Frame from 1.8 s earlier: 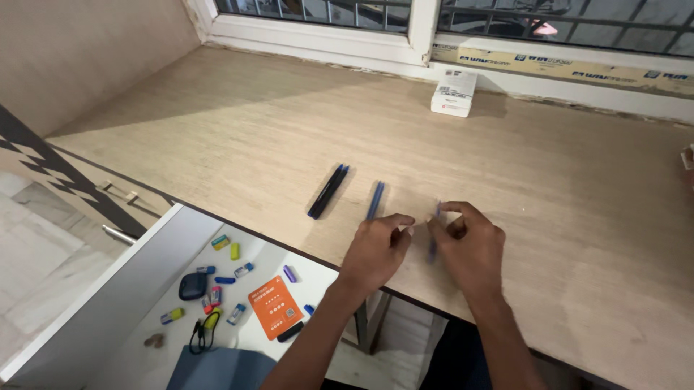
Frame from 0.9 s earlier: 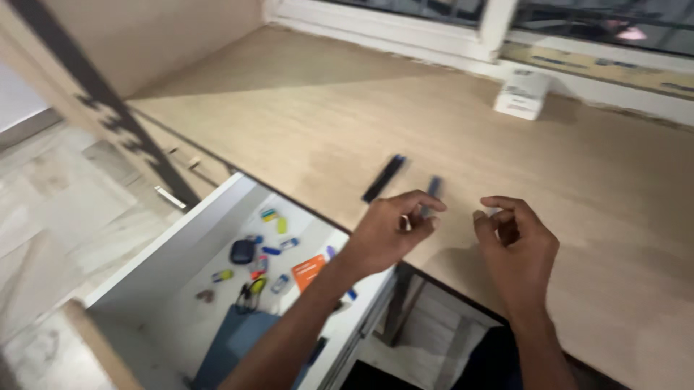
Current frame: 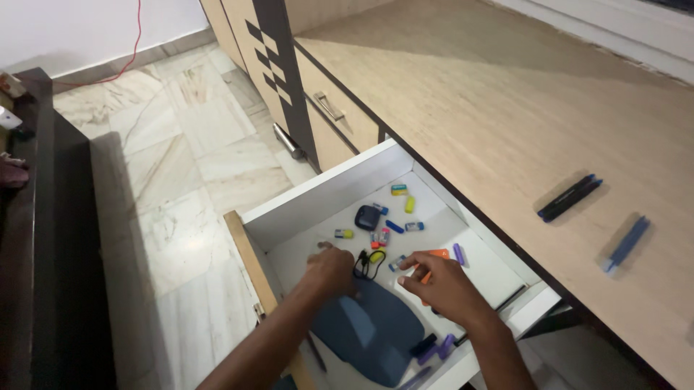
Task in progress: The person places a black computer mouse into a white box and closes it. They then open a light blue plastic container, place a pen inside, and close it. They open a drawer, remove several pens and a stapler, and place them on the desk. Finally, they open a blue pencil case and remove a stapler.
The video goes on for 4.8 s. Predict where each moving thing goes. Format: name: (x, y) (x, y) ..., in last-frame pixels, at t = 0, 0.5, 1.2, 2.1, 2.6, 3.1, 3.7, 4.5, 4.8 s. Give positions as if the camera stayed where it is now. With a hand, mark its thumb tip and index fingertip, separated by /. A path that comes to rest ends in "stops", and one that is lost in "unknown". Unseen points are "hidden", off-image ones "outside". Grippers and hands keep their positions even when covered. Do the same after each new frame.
blue folding manicure case: (367, 328) (365, 323) (386, 251) (406, 244) (426, 235) (418, 226) (420, 222) (378, 198) (380, 200)
left hand: (358, 299)/(345, 274) (361, 295)/(351, 277) (381, 227)/(368, 206) (380, 203)/(427, 233) (381, 216)/(433, 234) (370, 198)/(434, 215) (381, 198)/(423, 211) (332, 184)/(382, 188) (335, 181)/(387, 187)
right hand: (400, 282)/(403, 273) (398, 284)/(401, 272) (427, 238)/(423, 253) (454, 213)/(414, 228) (395, 252)/(422, 219) (410, 260)/(446, 221) (433, 303)/(485, 251) (427, 318)/(420, 293) (421, 315)/(418, 299)

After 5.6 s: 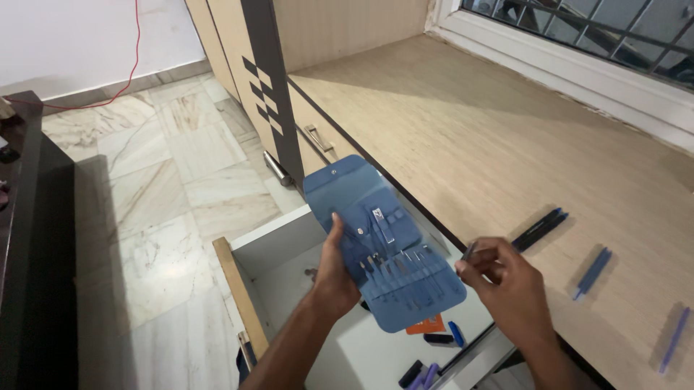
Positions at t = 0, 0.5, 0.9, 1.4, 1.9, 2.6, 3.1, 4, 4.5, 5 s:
blue folding manicure case: (380, 243) (394, 257) (394, 256) (392, 254) (393, 255) (390, 256) (392, 257) (397, 261) (401, 266) (404, 268)
blue and silver nail clipper: (470, 251) (456, 241) (430, 238) (424, 238) (435, 226) (410, 236) (407, 239) (408, 250) (424, 221) (414, 228)
left hand: (338, 218)/(380, 229) (383, 250)/(388, 244) (386, 253)/(392, 242) (386, 253)/(386, 239) (387, 254)/(389, 241) (397, 250)/(391, 235) (400, 250)/(397, 240) (400, 260)/(400, 240) (393, 258)/(401, 250) (395, 260)/(401, 251)
right hand: (460, 264)/(467, 252) (459, 247)/(458, 224) (439, 247)/(431, 234) (425, 248)/(423, 230) (433, 225)/(428, 213) (406, 244)/(406, 226) (404, 245)/(410, 217) (405, 254)/(407, 237) (422, 223)/(426, 204) (413, 234)/(417, 211)

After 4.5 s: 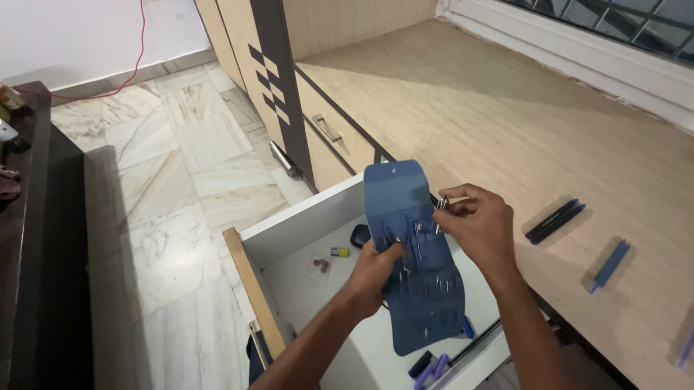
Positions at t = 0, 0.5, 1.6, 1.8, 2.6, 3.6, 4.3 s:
blue folding manicure case: (414, 257) (417, 259) (389, 237) (391, 233) (396, 227) (434, 245) (427, 246)
blue and silver nail clipper: (440, 212) (429, 219) (402, 218) (404, 223) hidden hidden hidden
left hand: (406, 249)/(414, 241) (408, 251)/(415, 242) (376, 228)/(375, 226) (372, 218)/(383, 226) (382, 217)/(399, 226) (412, 244)/(407, 235) (410, 251)/(411, 242)
right hand: (437, 214)/(441, 194) (427, 225)/(431, 201) (448, 248)/(437, 239) (465, 225)/(443, 227) (418, 239)/(438, 223) (430, 244)/(432, 235) (435, 245)/(428, 234)

